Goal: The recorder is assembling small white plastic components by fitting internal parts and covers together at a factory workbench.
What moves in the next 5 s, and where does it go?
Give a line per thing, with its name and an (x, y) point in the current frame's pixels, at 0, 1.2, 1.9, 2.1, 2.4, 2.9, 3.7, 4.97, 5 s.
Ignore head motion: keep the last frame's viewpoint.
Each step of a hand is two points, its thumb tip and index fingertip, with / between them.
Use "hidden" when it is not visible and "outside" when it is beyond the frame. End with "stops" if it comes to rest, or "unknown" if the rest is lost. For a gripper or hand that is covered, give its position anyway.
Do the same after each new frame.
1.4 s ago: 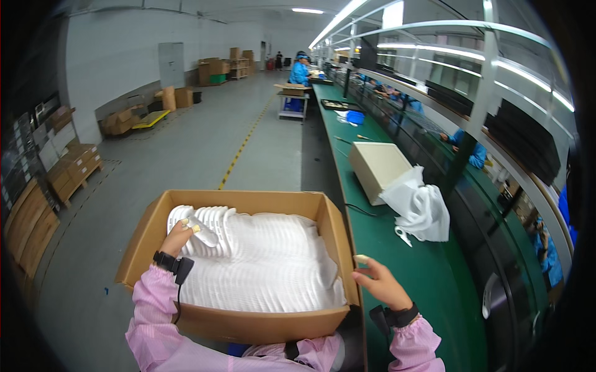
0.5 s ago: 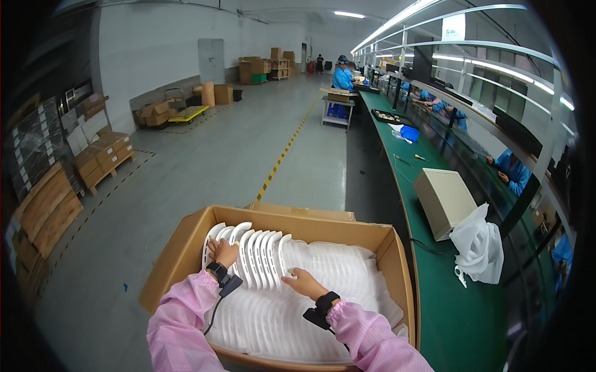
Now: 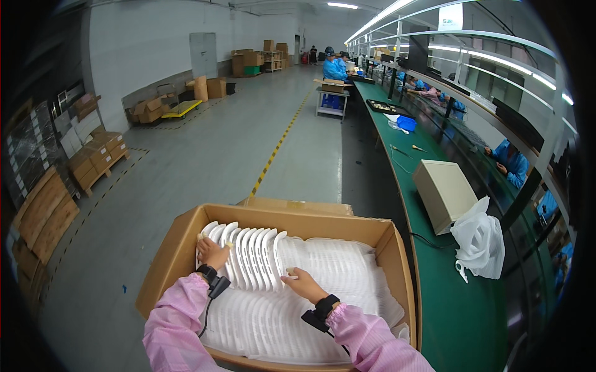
first stack of white curved plastic shells: (244, 256) (242, 258) (238, 259) (238, 260) (242, 260) (258, 255) (451, 306) (462, 365) (462, 365)
left hand: (228, 245)/(203, 236) (216, 253)/(225, 250) (207, 249)/(215, 247) (206, 251)/(216, 251) (217, 256)/(225, 255) (234, 257)/(240, 250) (433, 293)/(437, 290) (341, 299)/(341, 267) (314, 297)/(311, 264)
right hand: (281, 277)/(287, 271) (266, 285)/(266, 274) (264, 285)/(265, 274) (264, 285)/(265, 274) (258, 281)/(266, 271) (272, 279)/(290, 258) (449, 340)/(471, 323) outside outside

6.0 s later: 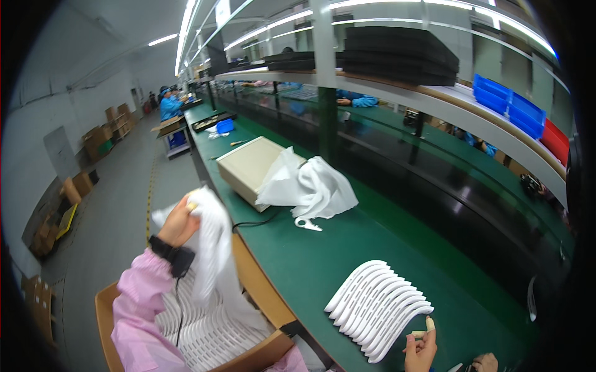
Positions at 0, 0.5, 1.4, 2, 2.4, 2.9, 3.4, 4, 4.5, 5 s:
white foam packing sheet: (207, 246) (290, 165) stops
left hand: (194, 201)/(201, 190) (296, 151)/(299, 145) (280, 207)/(285, 196) (206, 326)/(201, 321) (204, 333)/(192, 328) (202, 328)/(193, 321) (196, 328)/(185, 316) (198, 328)/(195, 321) (192, 328)/(203, 327) (194, 330)/(202, 325)
right hand: (410, 339)/(426, 321) (409, 339)/(420, 324) (414, 337)/(423, 323) (228, 297)/(240, 291) (236, 301)/(251, 286) (226, 295)/(249, 279) (233, 294)/(243, 273) (233, 299)/(251, 283) (229, 294)/(245, 305) (225, 291)/(235, 298)

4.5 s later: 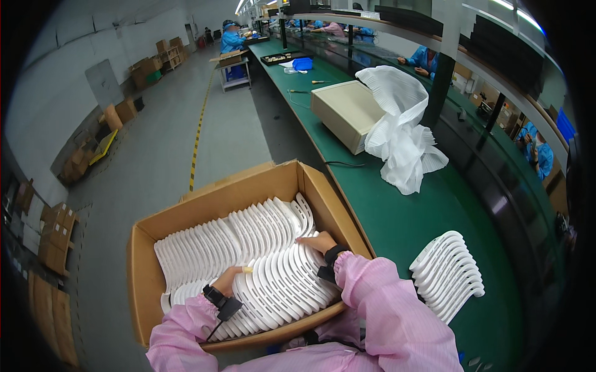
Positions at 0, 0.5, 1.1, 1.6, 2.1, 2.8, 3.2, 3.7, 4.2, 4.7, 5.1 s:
second stack of white curved plastic shells: (284, 282) (284, 283) (279, 284) (274, 284) (267, 263) (381, 195) (391, 206) (387, 206) (457, 237) stops
left hand: (247, 270)/(257, 270) (251, 273)/(258, 268) (248, 279)/(247, 263) (244, 284)/(243, 263) (229, 265)/(226, 240) (355, 156)/(363, 142) (389, 170)/(389, 168) (358, 162)/(352, 155) (384, 177)/(383, 169) (453, 322)/(465, 298) (454, 326)/(464, 316)
right hand: (299, 237)/(312, 251) (297, 233)/(300, 242) (294, 244)/(295, 244) (293, 246)/(290, 241) (288, 226)/(282, 219) (422, 173)/(410, 172) (428, 193)/(421, 197) (426, 200)/(434, 210) (510, 311)/(514, 297) outside outside

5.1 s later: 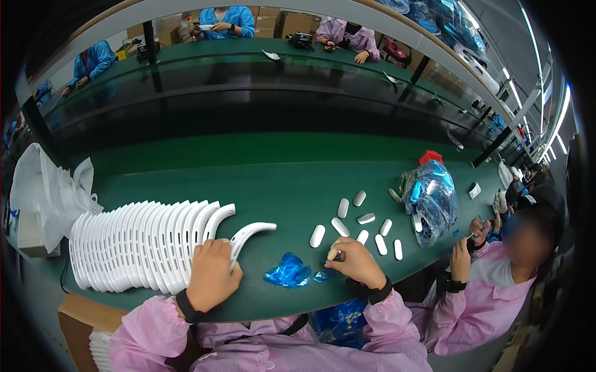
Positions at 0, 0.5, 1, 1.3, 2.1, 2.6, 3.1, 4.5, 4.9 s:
white curved plastic shell: (237, 249) (255, 255) (274, 251) (269, 243) (245, 229) (259, 247) (252, 245) (246, 251) (233, 221)
small silver oval cover: (335, 256) (311, 270) (310, 273) (305, 267) (301, 253) (294, 246) (289, 258) (267, 266) (252, 232)
left hand: (237, 265)/(231, 249) (250, 275)/(271, 269) (282, 275)/(284, 266) (281, 269)/(285, 256) (255, 255)/(253, 248) (264, 278)/(265, 239) (265, 284)/(259, 228) (268, 284)/(263, 241) (258, 254)/(246, 222)
right hand: (327, 265)/(330, 259) (309, 278)/(309, 269) (310, 264)/(308, 259) (309, 258)/(308, 253) (306, 249)/(302, 232) (304, 240)/(298, 227) (300, 252)/(293, 236) (269, 260)/(271, 238) (274, 267)/(269, 249)

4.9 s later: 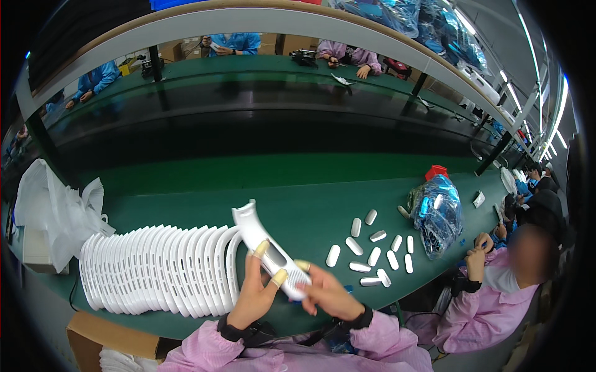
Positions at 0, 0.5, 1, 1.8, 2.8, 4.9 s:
white curved plastic shell: (270, 251) (387, 166) stops
white curved plastic shell: (232, 266) (232, 266) (239, 258) (281, 278) (281, 280) (318, 161)
white curved plastic shell: hidden hidden hidden (220, 266) (220, 266) (270, 267)
small silver oval cover: (333, 255) (333, 255) (338, 268) (294, 271) (287, 288) hidden
small silver oval cover: hidden hidden hidden hidden (337, 218) (291, 290)
left hand: (281, 275)/(269, 245) (255, 283)/(238, 253) (243, 277)/(249, 256) (290, 300)/(292, 283) (292, 316)/(283, 260) (278, 300)/(279, 286)
right hand: (297, 287)/(290, 270) (321, 224)/(327, 209) (338, 277)/(333, 261) (297, 266)/(292, 253) (285, 293)/(287, 273) (299, 290)/(291, 281)

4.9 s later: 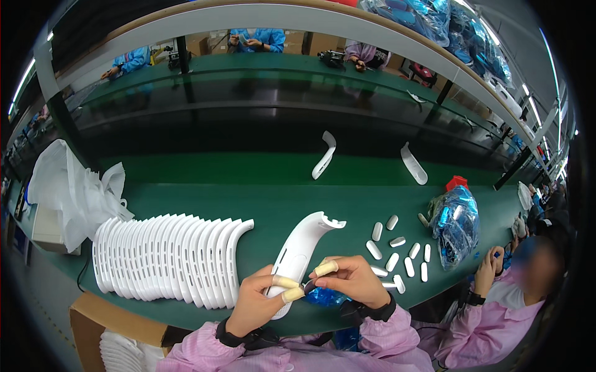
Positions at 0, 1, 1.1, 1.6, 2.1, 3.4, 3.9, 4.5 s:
small silver oval cover: (311, 285) (316, 278) stops
left hand: (297, 294)/(299, 280) (293, 279)/(299, 274) (296, 281)/(302, 276) (300, 284)/(304, 278) (297, 280)/(301, 276) (300, 284)/(302, 279) (300, 285)/(303, 277) (295, 286)/(296, 280)
right hand: (319, 285)/(311, 276) (327, 266)/(320, 259) (326, 267)/(320, 259) (321, 266)/(314, 260) (322, 264)/(316, 257) (324, 265)/(321, 257) stops

